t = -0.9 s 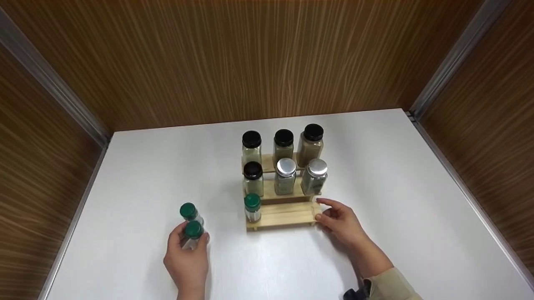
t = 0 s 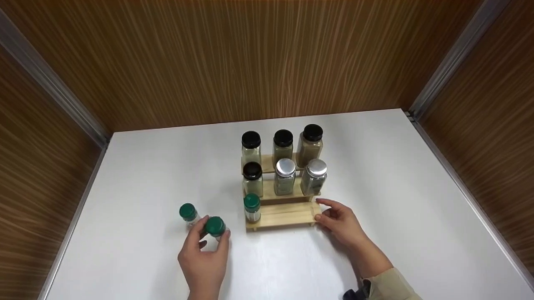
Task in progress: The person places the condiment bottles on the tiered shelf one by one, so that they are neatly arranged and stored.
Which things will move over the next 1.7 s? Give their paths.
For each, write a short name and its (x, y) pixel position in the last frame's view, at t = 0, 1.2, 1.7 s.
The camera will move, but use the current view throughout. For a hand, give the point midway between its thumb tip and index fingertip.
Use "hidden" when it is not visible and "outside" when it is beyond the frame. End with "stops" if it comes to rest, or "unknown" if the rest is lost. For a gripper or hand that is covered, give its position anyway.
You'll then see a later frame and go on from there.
small green-capped spice bottle: (217, 231) (268, 219) (276, 213)
left hand: (223, 221) (275, 212) (284, 205)

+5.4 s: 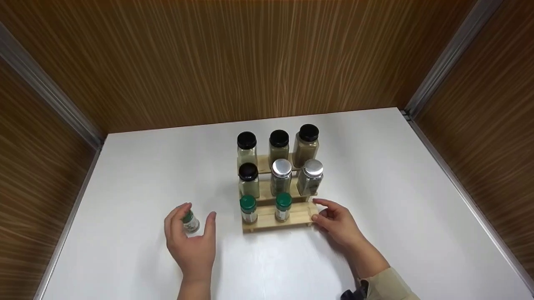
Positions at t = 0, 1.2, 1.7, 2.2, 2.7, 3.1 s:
small green-capped spice bottle: (189, 220) (184, 218) (185, 221) (197, 218) (208, 217) (222, 217)
left hand: (207, 207) (191, 208) (193, 212) (202, 209) (211, 208) (225, 206)

